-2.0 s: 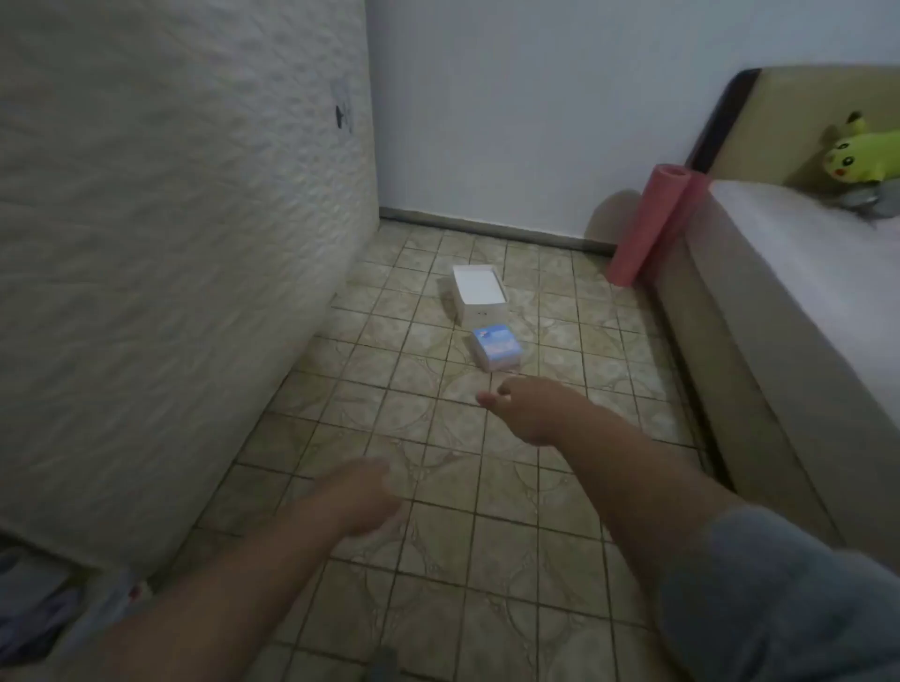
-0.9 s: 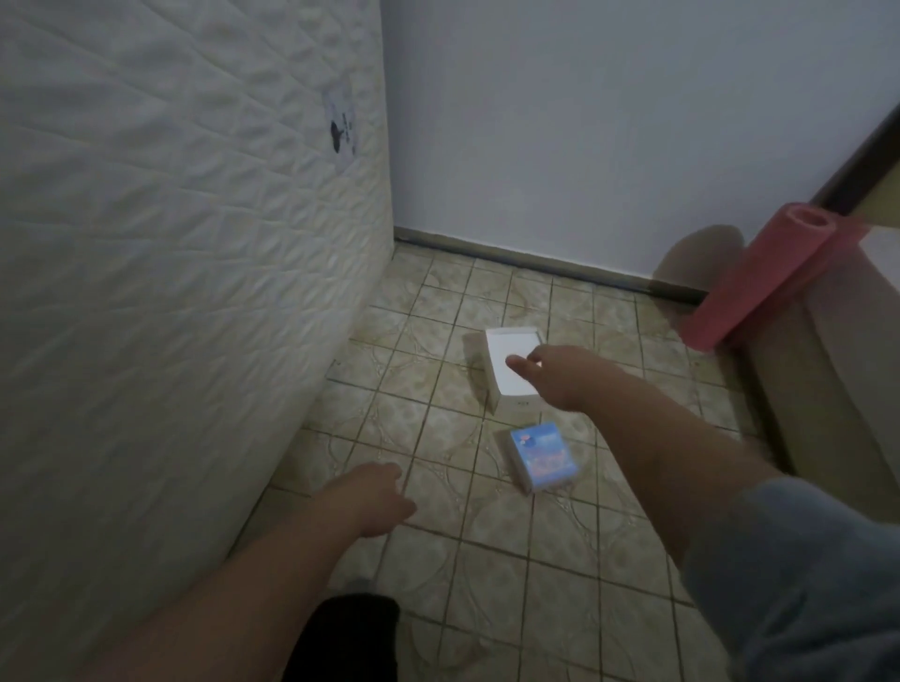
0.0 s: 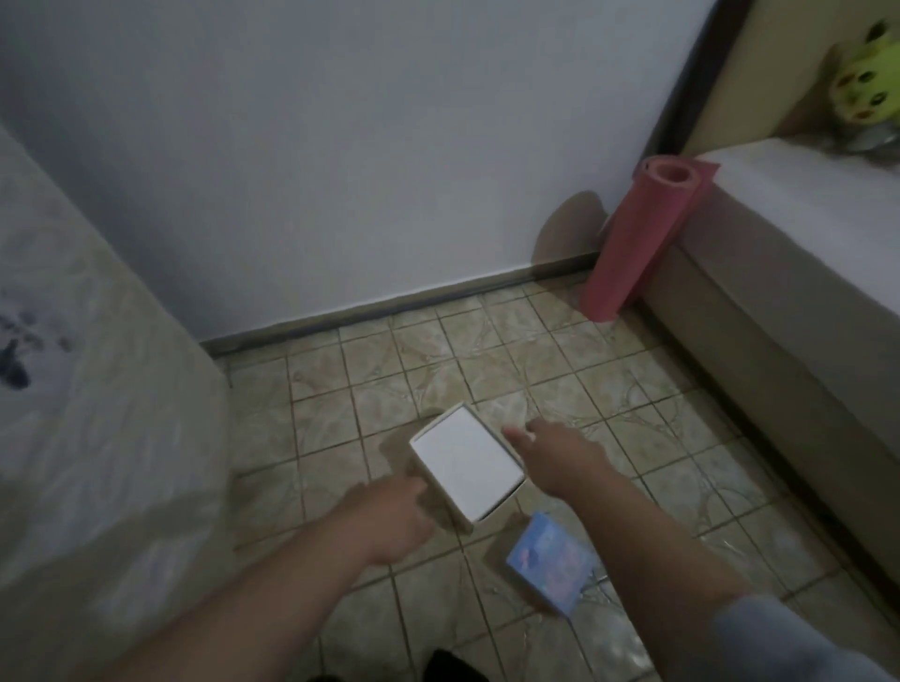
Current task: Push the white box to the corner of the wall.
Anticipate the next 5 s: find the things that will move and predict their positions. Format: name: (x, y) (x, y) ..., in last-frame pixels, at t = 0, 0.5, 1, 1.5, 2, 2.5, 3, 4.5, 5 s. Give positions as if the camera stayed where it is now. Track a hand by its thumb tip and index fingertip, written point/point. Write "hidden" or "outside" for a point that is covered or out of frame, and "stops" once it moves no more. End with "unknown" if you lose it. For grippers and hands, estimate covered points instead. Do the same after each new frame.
white cardboard box: (467, 464) (467, 464) (467, 464) (462, 465) (460, 455) (367, 364) (288, 354) hidden hidden
left hand: (437, 519)/(428, 493) (434, 343)/(436, 326) (437, 412)/(440, 384) (444, 422)/(452, 404) (431, 412)/(438, 394) (318, 341)/(317, 320) (236, 352)/(229, 335) unknown
right hand: (506, 426)/(523, 426) (525, 409)/(552, 415) (496, 473)/(530, 468) (506, 489)/(529, 482) (507, 480)/(522, 465) (426, 360)/(432, 336) (338, 332)/(337, 312) (488, 365)/(504, 355) (583, 584)/(609, 594)

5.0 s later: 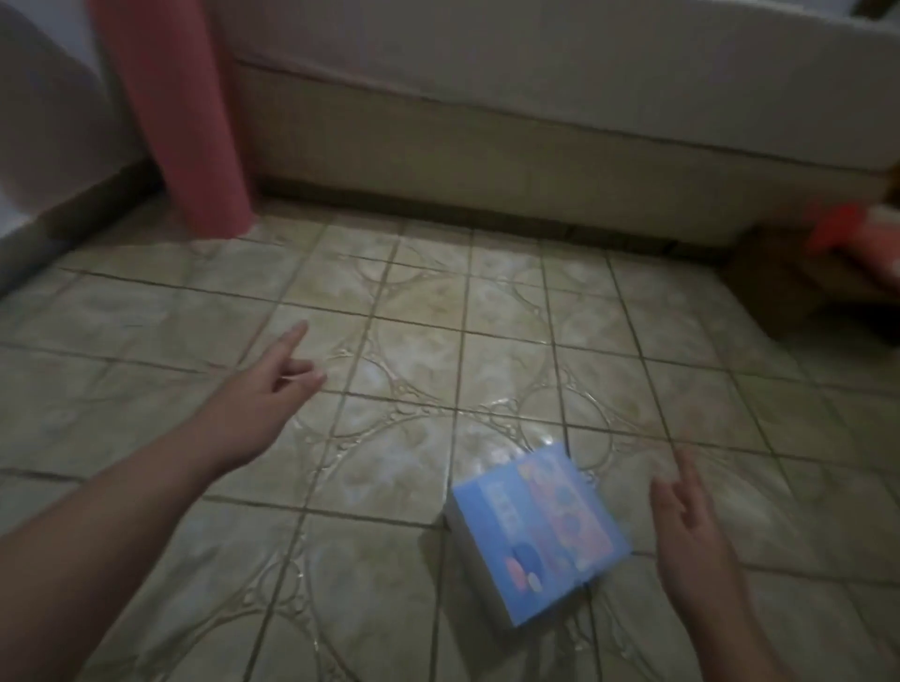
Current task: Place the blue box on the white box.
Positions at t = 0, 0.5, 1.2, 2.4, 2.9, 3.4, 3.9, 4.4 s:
blue printed box: (537, 534) (537, 534) (496, 451) hidden hidden hidden hidden hidden
left hand: (322, 373)/(309, 318) (511, 481)/(498, 440) (464, 437)/(464, 389) unknown
right hand: (650, 481)/(674, 445) (562, 556)/(647, 563) (519, 470)/(574, 450) unknown

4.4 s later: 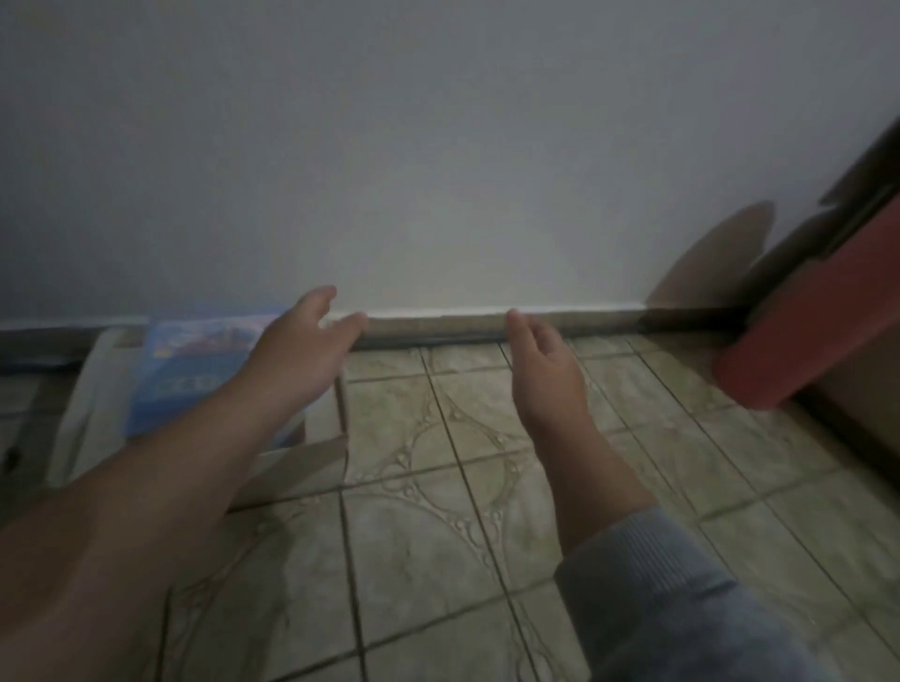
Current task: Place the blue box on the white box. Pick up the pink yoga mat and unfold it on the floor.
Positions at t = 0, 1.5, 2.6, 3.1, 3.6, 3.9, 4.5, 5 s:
pink yoga mat: (823, 316) (823, 316) (823, 316) (823, 316) (798, 319) (766, 335) (779, 343) outside

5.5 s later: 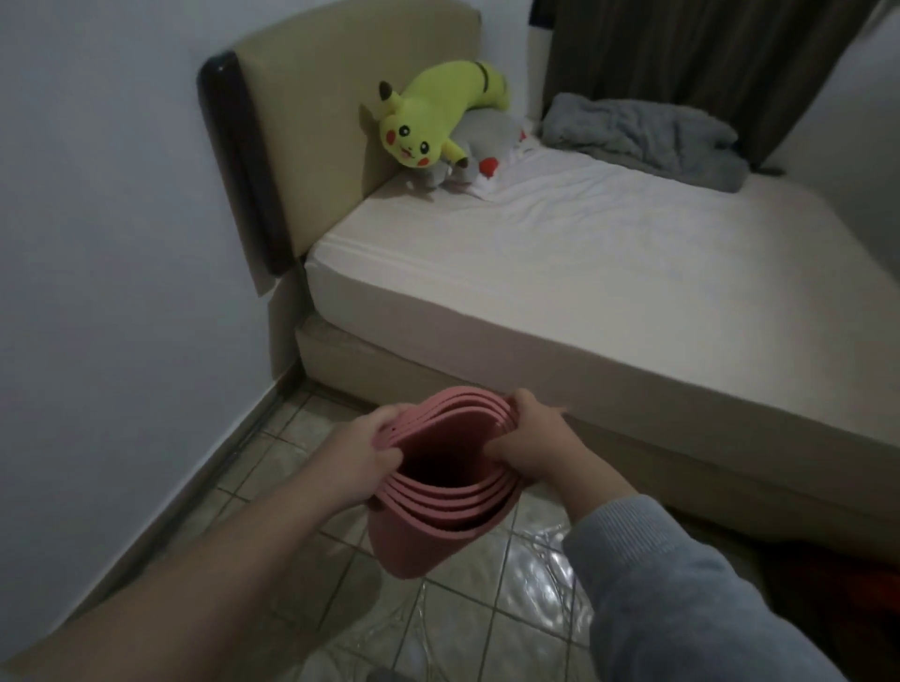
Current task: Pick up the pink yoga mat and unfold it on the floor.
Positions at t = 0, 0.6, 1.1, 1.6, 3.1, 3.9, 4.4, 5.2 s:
pink yoga mat: (440, 481) outside outside outside outside outside outside outside
left hand: (389, 456)/(421, 410) outside outside outside outside outside outside outside
right hand: (483, 448)/(497, 411) outside outside outside outside outside outside outside

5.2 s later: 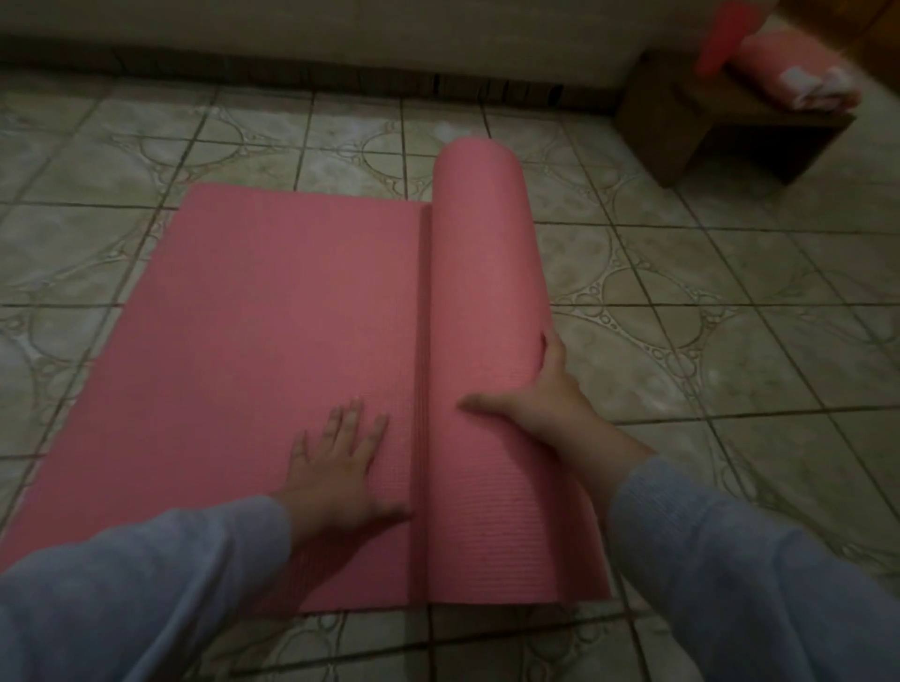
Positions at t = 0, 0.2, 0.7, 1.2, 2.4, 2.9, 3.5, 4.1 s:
pink yoga mat: (359, 387) (360, 385) (322, 395) (291, 410) (265, 411) (265, 403) (282, 400) (245, 404)
left hand: (413, 507)/(380, 409) (410, 509)/(380, 410) (356, 529)/(325, 423) (286, 504)/(265, 414) (198, 551)/(162, 430) (307, 498)/(265, 413) (351, 519)/(337, 409) (284, 519)/(267, 407)
right hand: (457, 402)/(545, 323) (463, 406)/(542, 321) (433, 418)/(504, 322) (475, 431)/(506, 347) (420, 413)/(458, 366) (483, 404)/(511, 332) (482, 404)/(530, 345) (449, 412)/(499, 345)

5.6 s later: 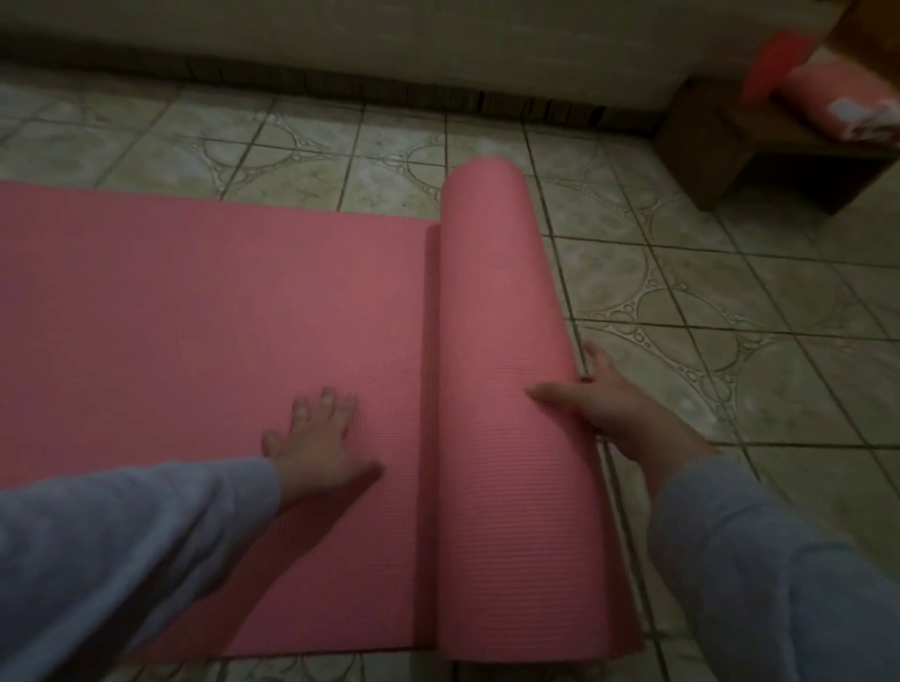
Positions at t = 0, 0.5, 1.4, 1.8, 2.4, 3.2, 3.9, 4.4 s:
pink yoga mat: (309, 394) (330, 397) (327, 395) (357, 393) (363, 389) (370, 392) (376, 386) (443, 394)
left hand: (386, 460)/(350, 390) (434, 497)/(402, 401) (374, 512)/(351, 406) (402, 478)/(363, 397) (427, 475)/(381, 388) (426, 475)/(388, 387) (424, 476)/(381, 383) (550, 470)/(538, 410)
right hand: (525, 390)/(574, 340) (520, 394)/(589, 341) (519, 402)/(570, 348) (601, 378)/(597, 375) (575, 412)/(574, 378) (635, 384)/(625, 373) (589, 392)/(623, 371) (623, 433)/(676, 377)

